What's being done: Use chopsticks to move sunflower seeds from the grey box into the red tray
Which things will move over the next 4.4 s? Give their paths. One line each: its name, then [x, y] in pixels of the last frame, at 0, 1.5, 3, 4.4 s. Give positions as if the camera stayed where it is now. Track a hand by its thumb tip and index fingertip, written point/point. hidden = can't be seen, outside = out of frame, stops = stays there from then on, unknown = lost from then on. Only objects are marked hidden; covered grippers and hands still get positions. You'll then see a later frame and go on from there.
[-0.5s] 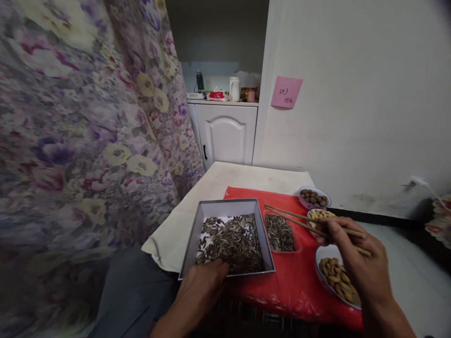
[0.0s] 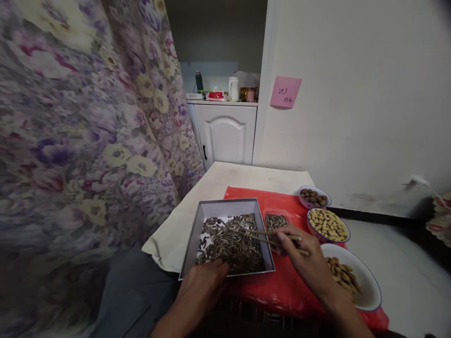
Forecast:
pair of wooden chopsticks: [276, 239] [277, 238] [259, 246] [279, 252]
left hand: [219, 281]/[222, 283] [218, 281]/[222, 283] [219, 280]/[222, 283] [222, 290]/[224, 292]
right hand: [280, 235]/[275, 241] [280, 233]/[276, 240] [261, 240]/[257, 247] [288, 243]/[283, 252]

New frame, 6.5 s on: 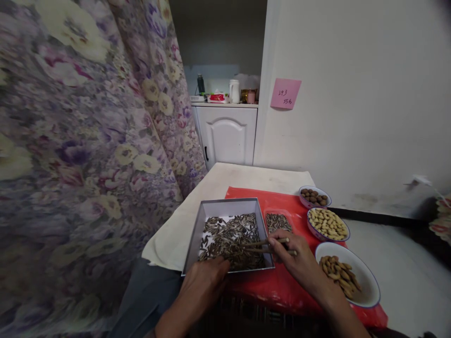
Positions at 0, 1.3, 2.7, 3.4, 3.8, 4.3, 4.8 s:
pair of wooden chopsticks: [269, 246] [260, 260] [271, 242] [300, 232] [321, 229] [266, 242] [271, 239]
right hand: [270, 239]/[269, 250] [264, 244]/[265, 258] [276, 234]/[272, 242] [312, 227]/[305, 227] [331, 224]/[322, 225] [270, 236]/[266, 243] [277, 231]/[273, 241]

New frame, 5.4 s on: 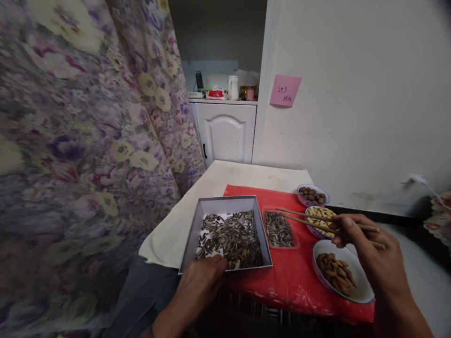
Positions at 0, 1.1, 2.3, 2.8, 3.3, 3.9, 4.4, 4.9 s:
pair of wooden chopsticks: [328, 225] [270, 241] [270, 241] [280, 239] [329, 225] [254, 247] [258, 243] [276, 237]
right hand: [343, 220]/[337, 218] [274, 234]/[271, 242] [274, 235]/[272, 243] [284, 231]/[280, 240] [345, 221]/[337, 220] [258, 244]/[254, 250] [261, 240]/[258, 248] [282, 233]/[279, 241]

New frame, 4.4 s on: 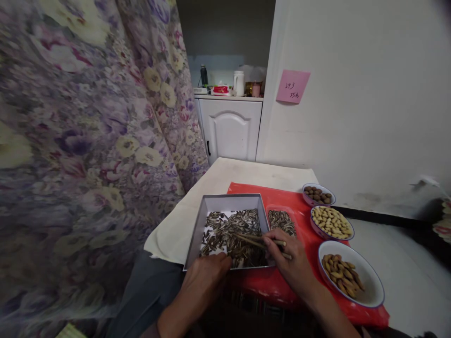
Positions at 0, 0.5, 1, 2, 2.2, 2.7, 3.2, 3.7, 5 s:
pair of wooden chopsticks: [263, 242] [282, 237] [338, 228] [260, 246] [262, 244] [336, 227] [271, 246] [272, 243] [316, 232]
right hand: [267, 239]/[263, 247] [289, 233]/[285, 241] [350, 225]/[344, 226] [262, 243]/[257, 249] [266, 240]/[261, 248] [349, 226]/[342, 224] [275, 240]/[272, 249] [275, 237]/[273, 246] [327, 228]/[319, 225]

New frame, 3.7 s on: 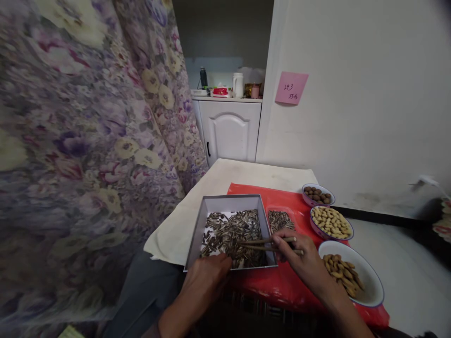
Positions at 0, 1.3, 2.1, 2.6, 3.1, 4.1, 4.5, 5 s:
pair of wooden chopsticks: [272, 244] [316, 233] [259, 246] [263, 241] [261, 247] [261, 251] [288, 237] [336, 227]
right hand: [274, 238]/[272, 248] [327, 229]/[319, 226] [260, 241]/[256, 247] [270, 237]/[265, 243] [262, 242]/[258, 248] [263, 247]/[259, 255] [295, 232]/[290, 236] [350, 223]/[346, 224]

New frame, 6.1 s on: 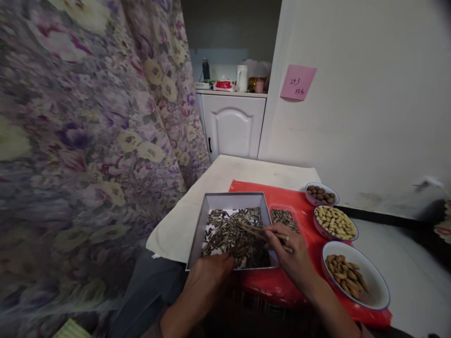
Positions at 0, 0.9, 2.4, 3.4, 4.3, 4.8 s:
pair of wooden chopsticks: [266, 236] [331, 225] [262, 241] [283, 236] [272, 235] [271, 236]
right hand: [267, 233]/[262, 235] [345, 220]/[336, 217] [265, 238]/[261, 243] [287, 232]/[279, 234] [276, 233]/[271, 236] [273, 234]/[268, 237]

